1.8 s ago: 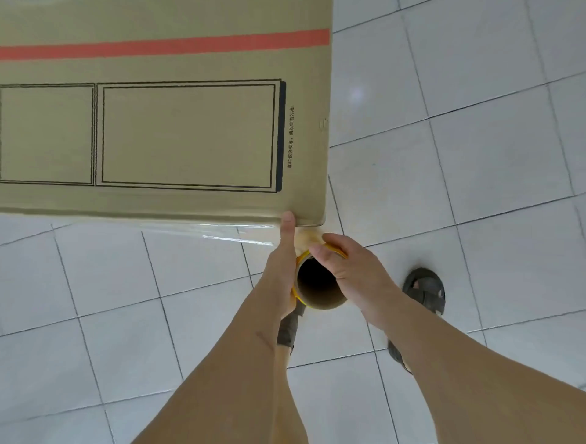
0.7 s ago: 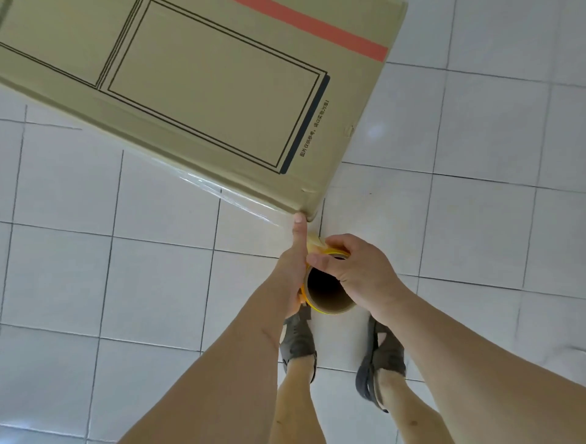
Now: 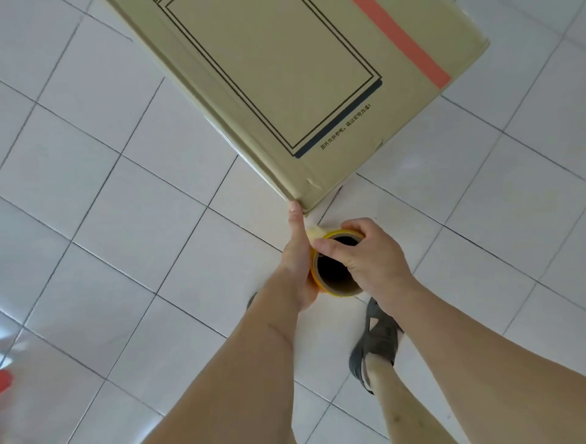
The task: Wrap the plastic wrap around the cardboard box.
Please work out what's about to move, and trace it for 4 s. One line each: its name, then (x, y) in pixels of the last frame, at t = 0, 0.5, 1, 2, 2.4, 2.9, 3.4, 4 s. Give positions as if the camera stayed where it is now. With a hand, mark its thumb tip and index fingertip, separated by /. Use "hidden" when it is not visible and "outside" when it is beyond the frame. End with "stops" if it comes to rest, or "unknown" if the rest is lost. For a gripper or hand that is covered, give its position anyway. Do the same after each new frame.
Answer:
yellow roll of plastic wrap: (338, 262) (361, 243) (367, 211) (364, 207) (376, 234) (402, 209) (421, 181) (451, 157)
left hand: (297, 199)/(336, 245) (306, 200)/(356, 215) (293, 198)/(330, 184) (286, 183)/(321, 182) (327, 167)/(342, 198) (351, 159)/(391, 190) (374, 117)/(396, 165) (406, 92)/(433, 143)
right hand: (314, 237)/(339, 223) (334, 231)/(349, 207) (338, 194)/(350, 184) (342, 190)/(351, 172) (363, 206)/(359, 197) (380, 184)/(380, 174) (400, 146)/(404, 142) (442, 124)/(427, 128)

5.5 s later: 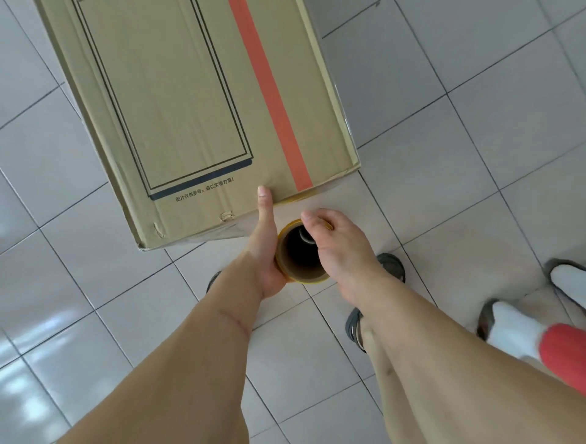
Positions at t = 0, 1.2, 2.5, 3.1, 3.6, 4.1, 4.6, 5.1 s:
yellow roll of plastic wrap: (304, 250) (360, 222) (422, 178) (424, 149) (420, 122) (408, 102) (395, 94) (390, 105)
left hand: (267, 184)/(314, 235) (317, 156)/(360, 198) (359, 124)/(360, 173) (363, 119)/(373, 155) (349, 135)/(368, 147) (355, 139)/(347, 159) (341, 148)/(346, 183) (351, 199)/(341, 184)
right hand: (307, 208)/(311, 208) (362, 183)/(358, 182) (417, 141)/(406, 145) (408, 118)/(392, 114) (392, 93)/(385, 99) (373, 94)/(364, 97) (355, 96)/(363, 100) (351, 100)/(356, 101)

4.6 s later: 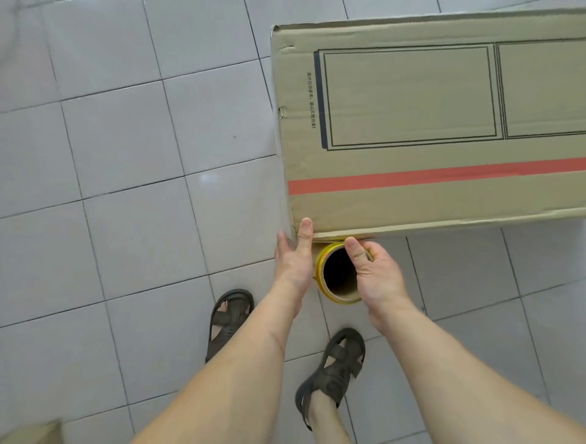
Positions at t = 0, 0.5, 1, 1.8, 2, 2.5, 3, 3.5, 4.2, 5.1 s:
yellow roll of plastic wrap: (341, 270) (333, 265) (334, 265) (335, 286) (337, 294) (359, 279) (387, 277) (416, 279) (455, 269) (510, 271)
left hand: (309, 209)/(281, 223) (265, 216)/(281, 220) (273, 203)/(301, 215) (344, 219)/(333, 261) (346, 225)/(345, 278) (357, 217)/(361, 258) (382, 215)/(391, 264) (405, 218)/(422, 270) (464, 203)/(433, 250) (498, 210)/(493, 261)
right hand: (348, 234)/(344, 244) (347, 231)/(346, 240) (346, 232)/(347, 240) (348, 257)/(346, 254) (352, 264)/(350, 254) (376, 244)/(368, 246) (407, 248)/(396, 246) (433, 246)/(417, 248) (484, 240)/(457, 244) (541, 234)/(498, 240)

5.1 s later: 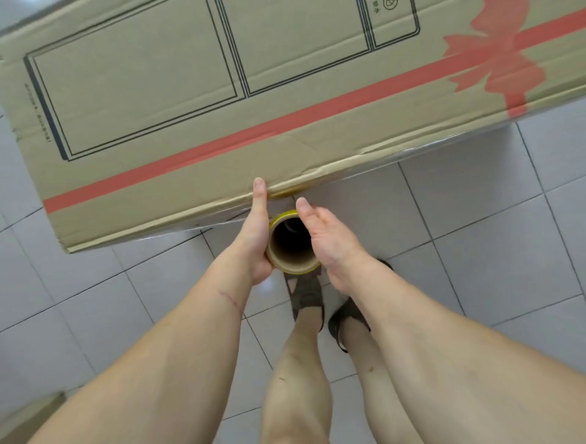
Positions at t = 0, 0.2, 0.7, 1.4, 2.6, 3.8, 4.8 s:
yellow roll of plastic wrap: (295, 241) (305, 242) (319, 231) (359, 222) (441, 196) (522, 190) (553, 163)
left hand: (263, 179)/(300, 228) (270, 174)/(303, 225) (304, 160)/(317, 209) (331, 151)/(357, 207) (413, 127)/(428, 185) (476, 129)/(516, 178) (523, 83)/(536, 148)
right hand: (291, 202)/(298, 205) (298, 207)/(313, 201) (323, 193)/(335, 195) (366, 175)/(362, 182) (451, 156)/(438, 159) (549, 129)/(501, 149) (584, 108)/(542, 126)

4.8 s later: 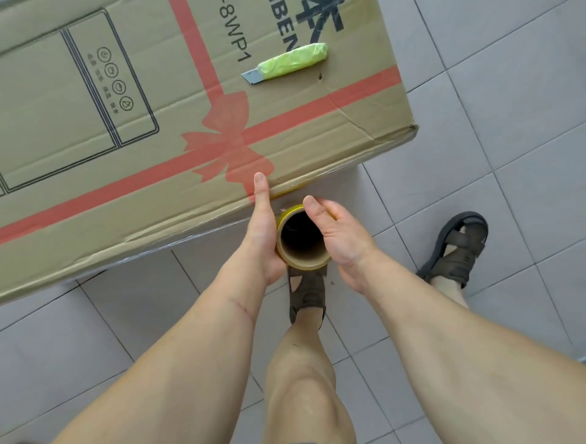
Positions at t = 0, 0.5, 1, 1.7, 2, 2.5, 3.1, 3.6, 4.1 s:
yellow roll of plastic wrap: (304, 237) (329, 236) (350, 233) (381, 215) (399, 201) (429, 183) (436, 176) (447, 153) (461, 115)
left hand: (260, 172)/(309, 216) (295, 171)/(341, 220) (309, 170)/(350, 220) (340, 144)/(381, 200) (366, 133)/(383, 185) (385, 120)/(427, 169) (388, 119)/(427, 161) (389, 103)/(431, 131) (380, 106)/(435, 100)
right hand: (300, 199)/(305, 199) (327, 199)/(332, 193) (344, 194)/(347, 188) (386, 174)/(376, 176) (409, 160)/(395, 159) (433, 137)/(412, 145) (428, 140)/(415, 141) (441, 109)/(421, 119) (443, 81)/(422, 92)

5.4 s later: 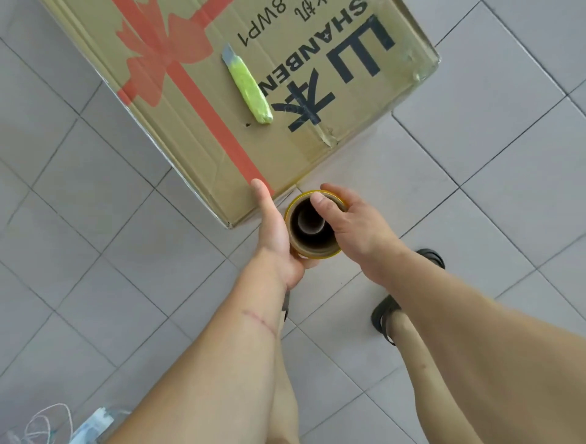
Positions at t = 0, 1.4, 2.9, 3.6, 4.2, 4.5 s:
yellow roll of plastic wrap: (316, 224) (366, 214) (425, 156) (470, 121) (489, 91) (508, 64)
left hand: (256, 174)/(318, 205) (303, 160)/(366, 193) (372, 95)/(396, 154) (398, 67)/(450, 108) (406, 48)/(436, 92) (409, 45)/(454, 78)
right hand: (315, 191)/(319, 182) (363, 160)/(355, 168) (418, 108)/(416, 111) (478, 54)/(452, 79) (502, 33)/(475, 46) (515, 1)/(483, 21)

